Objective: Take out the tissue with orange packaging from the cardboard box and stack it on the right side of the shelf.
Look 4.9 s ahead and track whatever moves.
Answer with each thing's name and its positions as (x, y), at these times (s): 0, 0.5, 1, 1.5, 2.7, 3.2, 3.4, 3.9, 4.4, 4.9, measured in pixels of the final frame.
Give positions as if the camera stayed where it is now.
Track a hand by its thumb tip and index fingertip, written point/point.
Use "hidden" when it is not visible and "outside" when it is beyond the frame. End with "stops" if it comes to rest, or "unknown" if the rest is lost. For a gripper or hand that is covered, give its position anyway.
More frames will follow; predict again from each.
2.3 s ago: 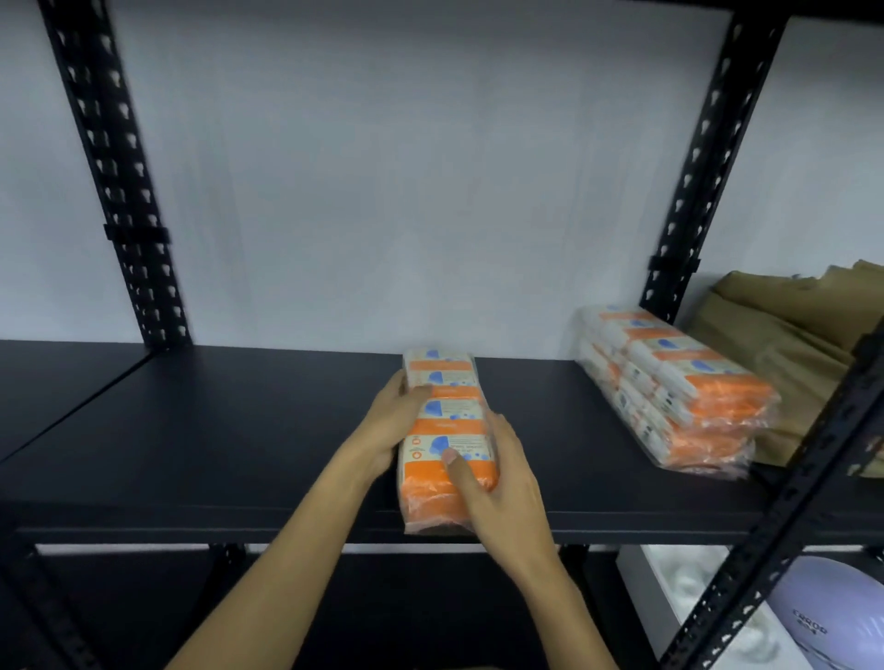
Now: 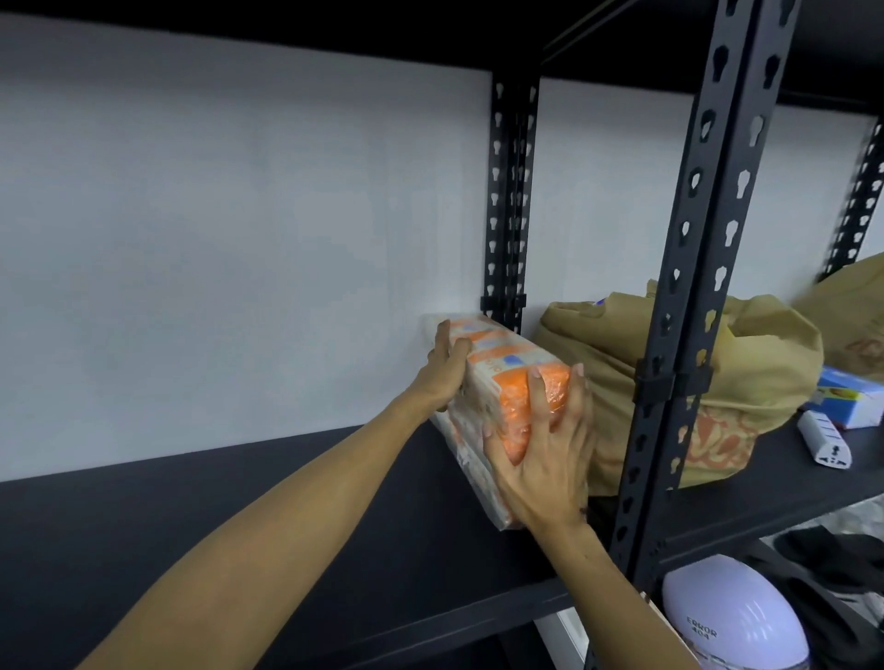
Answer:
left hand: (475, 331)/(457, 316) (486, 321)/(478, 306) (511, 335)/(501, 326) (457, 394)/(425, 375) outside outside outside outside outside (107, 566)/(104, 528)
right hand: (487, 428)/(537, 368) (485, 440)/(535, 370) (488, 436)/(532, 373) (495, 468)/(548, 406) outside outside outside outside outside (267, 580)/(326, 540)

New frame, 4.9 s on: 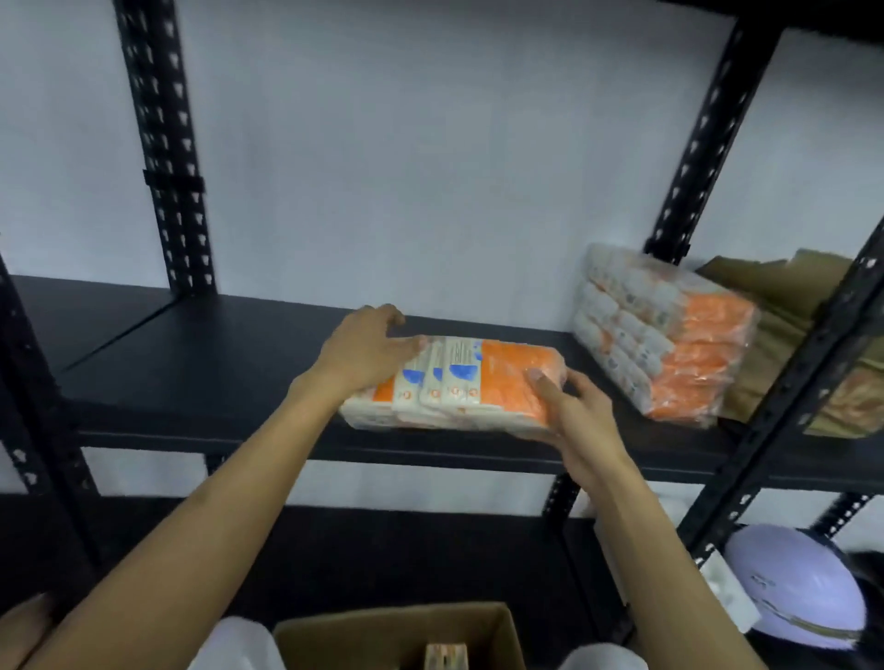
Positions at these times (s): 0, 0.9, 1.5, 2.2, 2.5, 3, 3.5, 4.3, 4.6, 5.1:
large orange tissue multipack: (456, 385) (460, 385) (451, 387) (463, 382) (524, 338) (684, 231) (692, 254) (682, 253) (678, 252) (671, 252)
left hand: (429, 339)/(406, 325) (448, 346)/(439, 328) (426, 340)/(424, 337) (460, 337)/(452, 320) (501, 303)/(485, 283) (653, 187)/(605, 184) (644, 224)/(627, 224) (662, 217)/(614, 221) (659, 206)/(611, 214) (570, 293)/(549, 297)
right hand: (528, 370)/(542, 370) (509, 372)/(509, 381) (462, 355)/(462, 345) (475, 334)/(489, 320) (539, 333)/(542, 313) (722, 219)/(744, 209) (718, 257)/(724, 236) (691, 289)/(724, 252) (684, 288)/(722, 254) (657, 335)/(704, 300)

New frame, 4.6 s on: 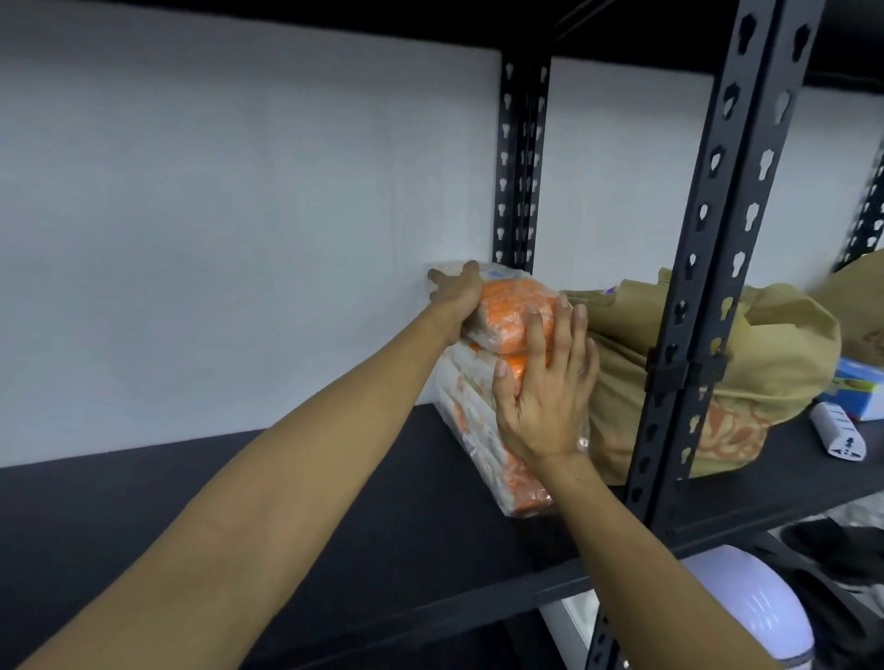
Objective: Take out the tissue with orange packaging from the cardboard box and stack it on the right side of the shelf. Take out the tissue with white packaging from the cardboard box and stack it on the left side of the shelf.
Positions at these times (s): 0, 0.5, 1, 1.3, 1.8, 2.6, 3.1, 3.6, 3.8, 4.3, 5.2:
left hand: (471, 258)/(433, 271) (373, 393)/(366, 391) (305, 549)/(299, 517) (250, 669)/(251, 595) outside outside outside outside outside outside/(70, 540) (138, 609)/(155, 548)
right hand: (506, 358)/(539, 308) (495, 418)/(534, 365) (434, 514)/(479, 453) (372, 621)/(401, 570) outside outside outside outside outside (206, 594)/(194, 555) (216, 582)/(235, 533)

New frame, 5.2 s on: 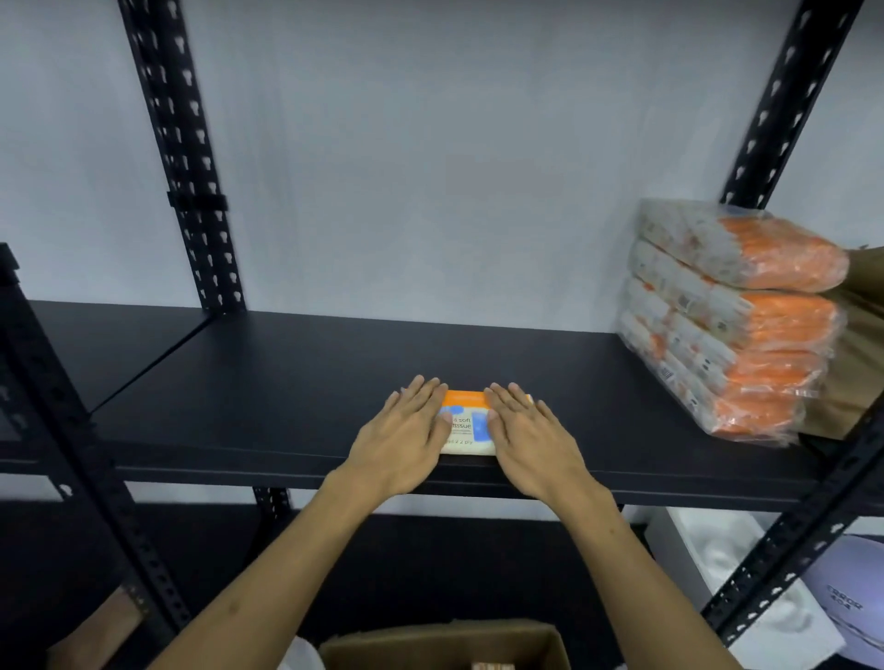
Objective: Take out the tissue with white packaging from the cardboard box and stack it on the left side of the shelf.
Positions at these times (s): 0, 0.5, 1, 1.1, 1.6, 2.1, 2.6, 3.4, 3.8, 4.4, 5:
small white tissue pack with orange stripe: (468, 421) (459, 421) (441, 422) (428, 419) (295, 363) (251, 325) (243, 317) (258, 319) stops
left hand: (447, 414)/(441, 381) (467, 405)/(467, 382) (389, 400)/(393, 372) (337, 386)/(335, 364) (233, 364)/(222, 344) (234, 367)/(201, 345) (235, 366)/(204, 343) (252, 367)/(202, 347) (241, 366)/(221, 376) (390, 528)/(357, 461) outside
right hand: (492, 412)/(491, 386) (474, 403)/(472, 383) (449, 429)/(440, 391) (437, 424)/(428, 390) (308, 366)/(310, 345) (257, 329)/(267, 307) (242, 321)/(259, 306) (356, 360)/(379, 344) (394, 404)/(414, 393) (423, 574)/(438, 516) outside

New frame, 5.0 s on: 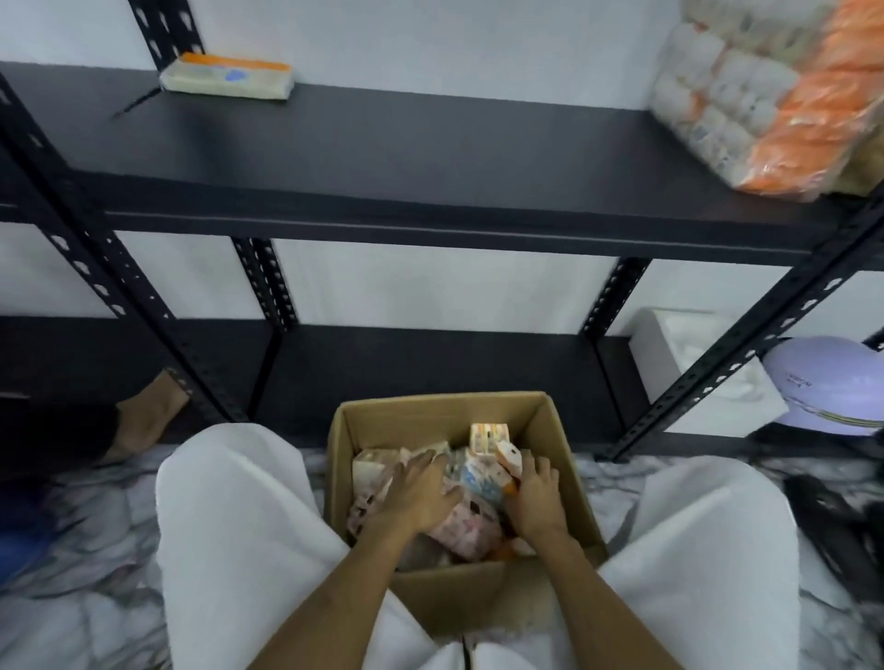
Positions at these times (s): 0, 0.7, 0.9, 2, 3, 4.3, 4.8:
small white tissue pack with orange stripe: (510, 463) (500, 419) (476, 413) (416, 149) (411, 157) (221, 37) (208, 55)
left hand: (460, 485)/(446, 452) (464, 437)/(429, 411) (445, 412)/(438, 407) (415, 122)/(419, 148) (395, 155)/(394, 132) (216, 122)/(191, 100) (213, 118)/(191, 95)
right hand: (510, 489)/(525, 452) (520, 428)/(521, 413) (522, 420)/(519, 408) (437, 131)/(434, 155) (444, 156)/(440, 134) (236, 81)/(235, 31) (227, 80)/(212, 45)

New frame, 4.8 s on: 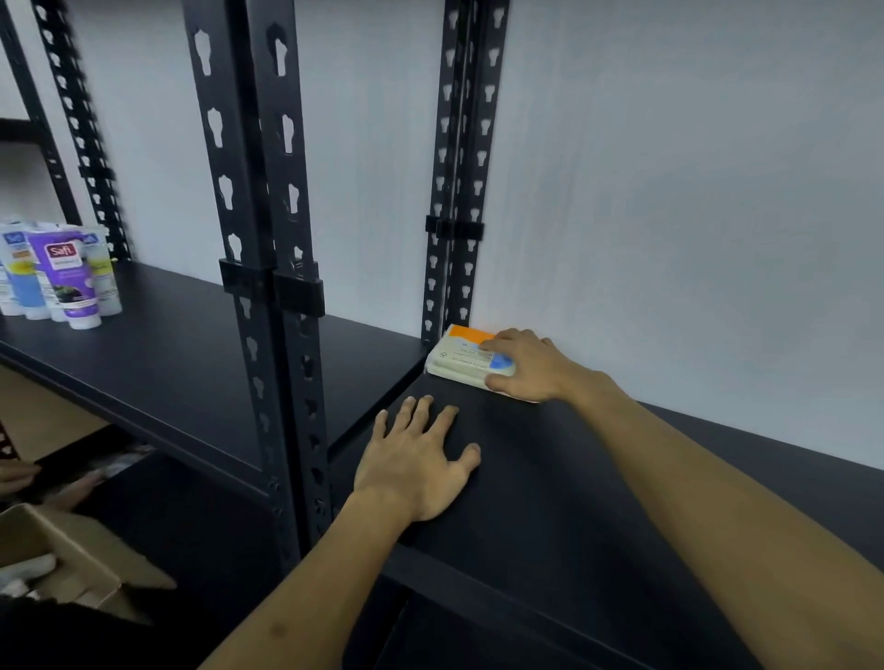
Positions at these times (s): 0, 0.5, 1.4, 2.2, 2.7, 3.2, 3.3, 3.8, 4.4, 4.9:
left hand: (474, 441)/(454, 399) (474, 440)/(455, 399) (480, 446)/(453, 404) outside/(585, 559) outside outside outside outside outside (830, 633)/(736, 556)
right hand: (487, 379)/(482, 342) (473, 365)/(481, 339) (728, 513)/(737, 505) outside outside outside outside outside outside outside

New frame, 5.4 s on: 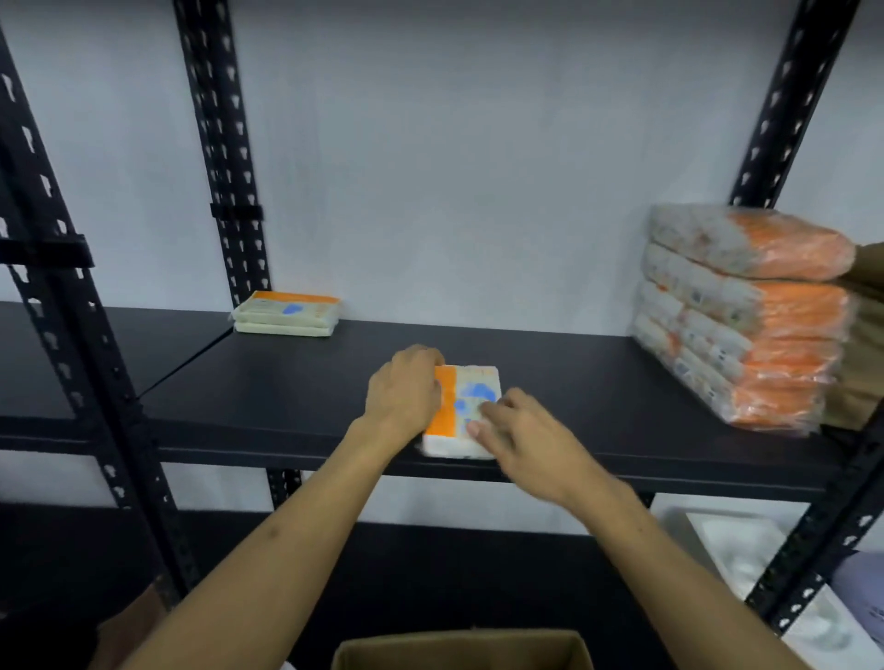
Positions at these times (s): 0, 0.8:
small white tissue pack with orange stripe: (463, 410) (480, 414)
left hand: (439, 376)/(441, 366) (463, 398)/(470, 386)
right hand: (474, 425)/(483, 430) (503, 395)/(505, 404)

